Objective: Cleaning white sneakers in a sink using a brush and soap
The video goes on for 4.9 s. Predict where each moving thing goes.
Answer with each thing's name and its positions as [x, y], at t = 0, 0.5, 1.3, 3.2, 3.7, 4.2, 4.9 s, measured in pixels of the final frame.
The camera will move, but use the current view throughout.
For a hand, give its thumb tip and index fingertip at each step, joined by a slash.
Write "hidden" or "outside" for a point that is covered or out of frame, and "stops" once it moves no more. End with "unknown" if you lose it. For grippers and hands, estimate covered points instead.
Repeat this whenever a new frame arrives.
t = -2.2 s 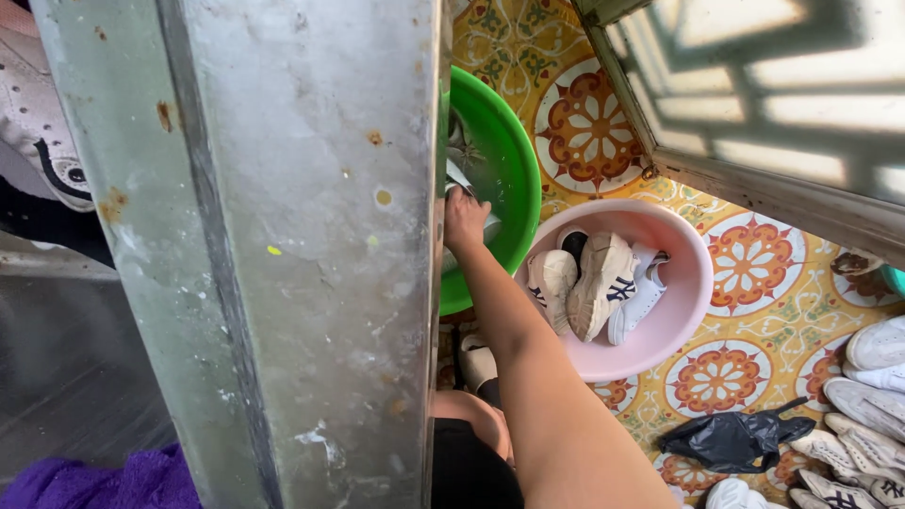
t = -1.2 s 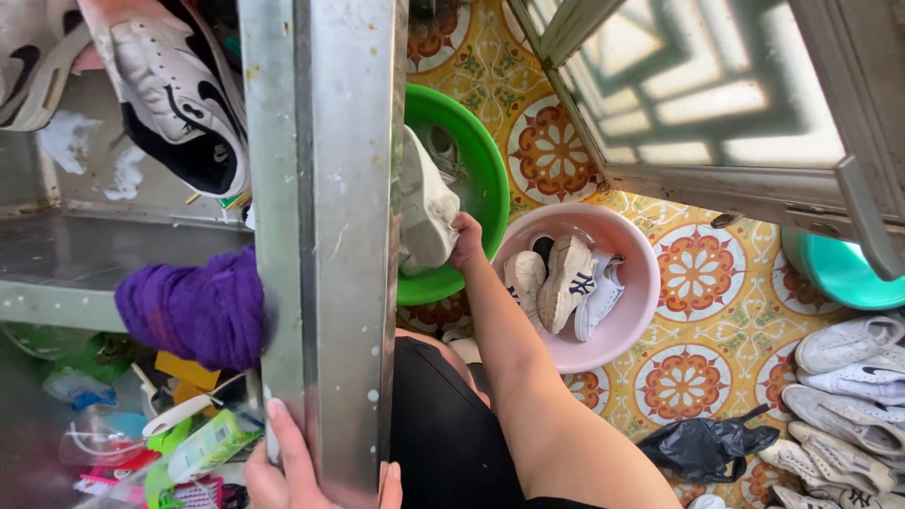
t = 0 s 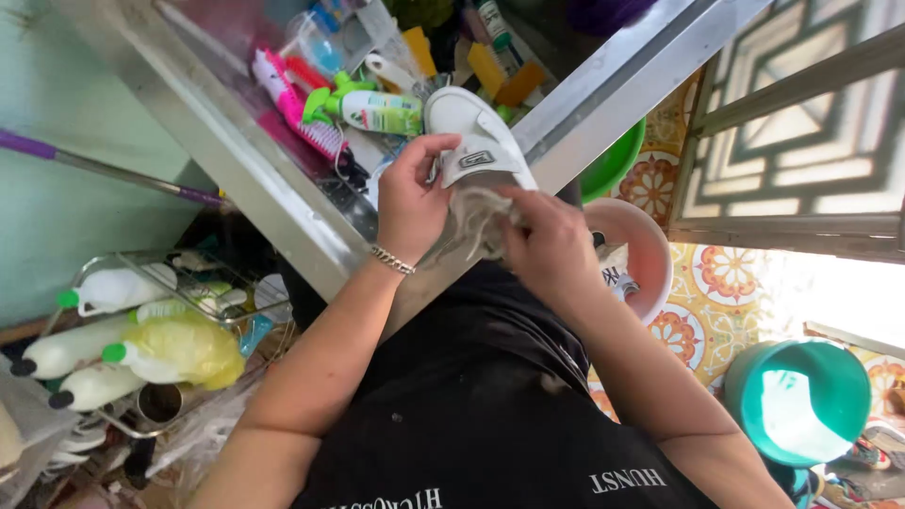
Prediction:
white laceless sneaker with tongue label: [478, 158] [481, 151] [559, 217] [618, 297] stops
cream lace-up sneaker with brown sole: hidden hidden hidden [538, 163] [575, 162] [762, 52] [443, 96]
left hand: [448, 167]/[459, 138] [462, 155]/[469, 149] [618, 230]/[622, 245] unknown
right hand: [498, 222]/[495, 189] [474, 247]/[461, 188] [574, 266]/[584, 239] [568, 126]/[560, 128] [602, 122]/[598, 120] [762, 59]/[799, 104] [387, 126]/[429, 158]

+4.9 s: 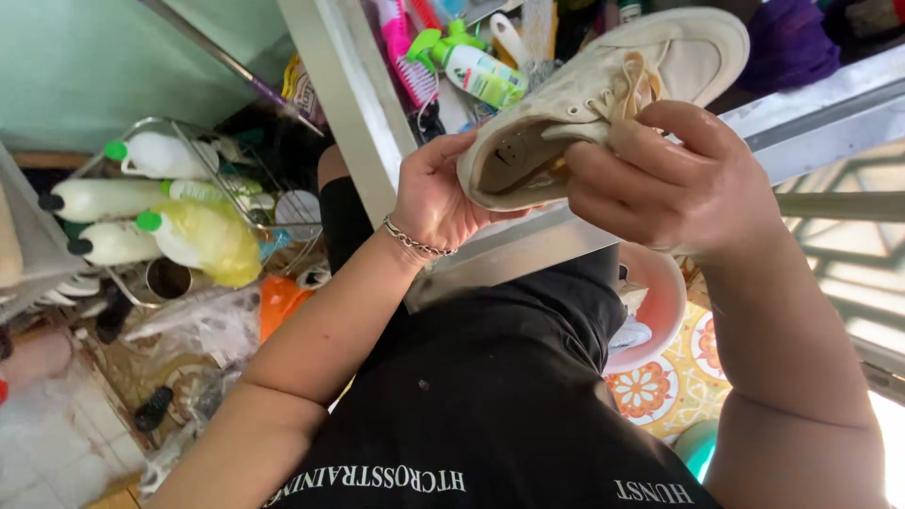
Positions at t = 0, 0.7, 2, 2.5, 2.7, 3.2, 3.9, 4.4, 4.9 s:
cream lace-up sneaker with brown sole: [601, 110] [439, 116] [409, 55] [409, 45] [418, 52] [445, 64] [507, 124] [510, 128] [508, 120]
white and grey scrub brush: hidden hidden hidden [572, 65] [590, 52] [635, 54] [546, 159] [557, 166] [534, 186]
left hand: [473, 139]/[509, 127] [409, 136]/[376, 74] [368, 66]/[396, 64] [366, 47]/[397, 54] [377, 46]/[399, 62] [396, 51]/[419, 28] [487, 107]/[507, 122] [489, 110]/[504, 132] [480, 109]/[482, 139]
right hand: [588, 144]/[611, 189] [563, 115]/[546, 129] [560, 87]/[563, 70] [590, 72]/[598, 67] [601, 75]/[615, 49] [632, 68]/[640, 78] [543, 161]/[542, 158] [552, 174]/[545, 166] [528, 190]/[531, 180]

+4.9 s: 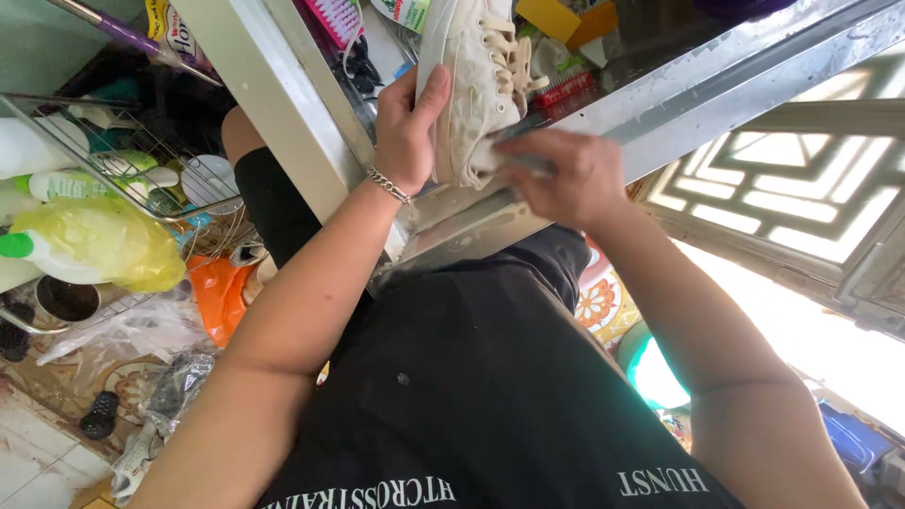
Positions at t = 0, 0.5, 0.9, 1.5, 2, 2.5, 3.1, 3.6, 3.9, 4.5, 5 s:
cream lace-up sneaker with brown sole: [474, 82] [462, 69] [450, 77] [387, 51] [373, 27] [447, 57] [452, 63] [449, 62] [450, 49] [445, 40] [427, 21]
white and grey scrub brush: [506, 156] [468, 167] [500, 133] [512, 62] [513, 81] [514, 98] [495, 116] [506, 108] [469, 146] [470, 130] [470, 135]
left hand: [440, 72]/[442, 106] [428, 95]/[427, 42] [417, 73]/[417, 102] [325, 51]/[353, 56] [311, 29]/[353, 0] [404, 39]/[432, 58] [416, 45]/[431, 72] [409, 46]/[419, 84] [420, 52]/[435, 35] [407, 53]/[422, 51] [394, 37]/[409, 63]
right hand: [500, 160]/[502, 149] [473, 160]/[479, 166] [495, 135]/[497, 128] [519, 81]/[511, 74] [460, 127]/[459, 117] [502, 107]/[510, 100] [487, 119]/[495, 114] [492, 114]/[505, 108] [470, 140]/[483, 158] [471, 120]/[479, 140] [468, 141]/[478, 133]

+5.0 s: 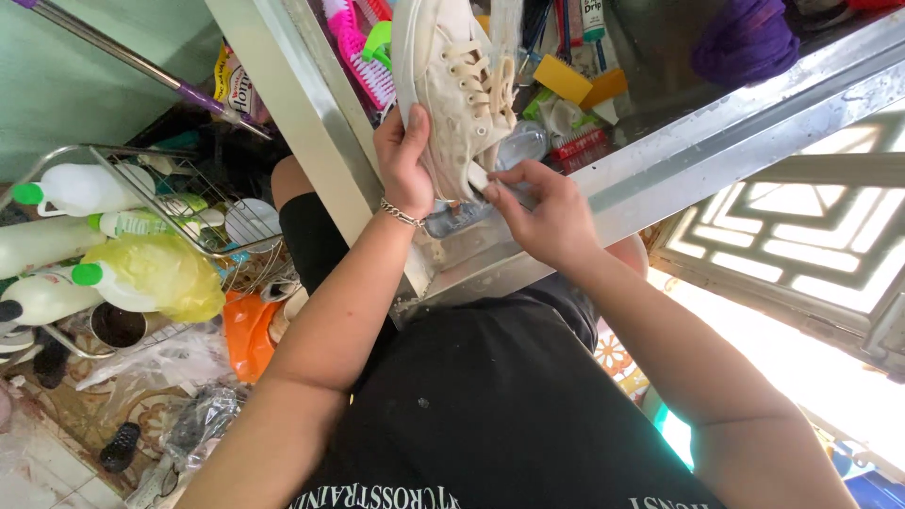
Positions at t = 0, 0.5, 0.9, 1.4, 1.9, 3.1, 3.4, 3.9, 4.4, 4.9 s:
cream lace-up sneaker with brown sole: [452, 88] [470, 91] [405, 71] [471, 83] [491, 37] outside outside outside [540, 2] outside
white and grey scrub brush: [488, 181] [500, 197] [536, 110] hidden hidden hidden hidden hidden hidden hidden
left hand: [424, 101]/[436, 120] [442, 102]/[444, 123] [379, 77]/[415, 68] [443, 79]/[464, 89] [476, 97]/[456, 33] outside/[504, 12] outside/[502, 11] outside/[497, 16] outside outside
right hand: [487, 186]/[495, 179] [485, 201]/[497, 195] [544, 123]/[546, 128] [499, 25]/[465, 59] outside/[485, 10] outside outside outside outside/[552, 4] outside

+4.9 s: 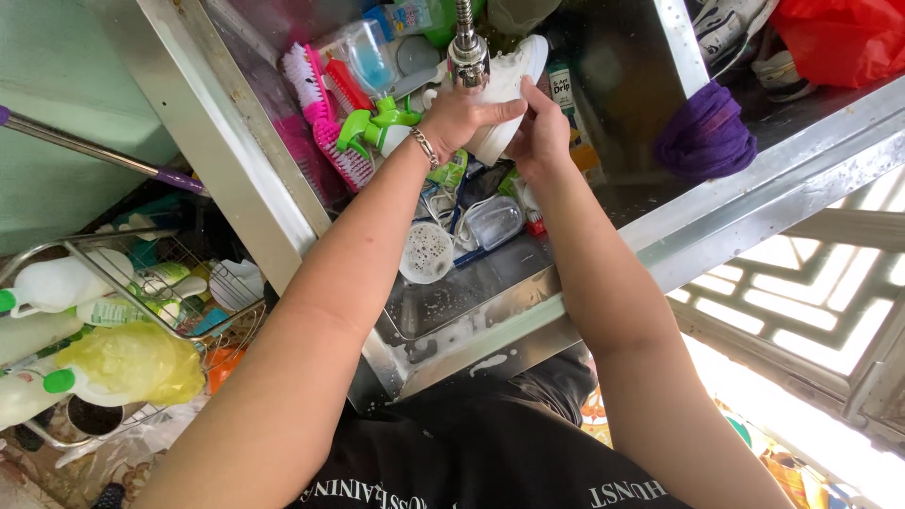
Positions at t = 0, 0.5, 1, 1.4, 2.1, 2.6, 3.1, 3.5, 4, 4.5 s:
cream lace-up sneaker with brown sole: [506, 96] [510, 87] [541, 69] [530, 67] [461, 131] [469, 122] [496, 93] [494, 95] [501, 93] [464, 136]
left hand: [525, 102]/[517, 80] [519, 93]/[478, 93] [507, 75]/[492, 91] [496, 91]/[483, 82] [449, 188]/[418, 131] [424, 160]/[435, 106] [448, 145]/[411, 83] [447, 103]/[431, 80] [439, 137]/[435, 74] [424, 162]/[421, 147]
right hand: [524, 78]/[514, 86] [528, 73]/[525, 71] [536, 61]/[609, 24] [516, 86]/[581, 26] [492, 83]/[450, 94] [487, 83]/[451, 105] [547, 53]/[505, 51] [557, 49]/[513, 44] [540, 75]/[533, 72] [507, 67]/[469, 73]

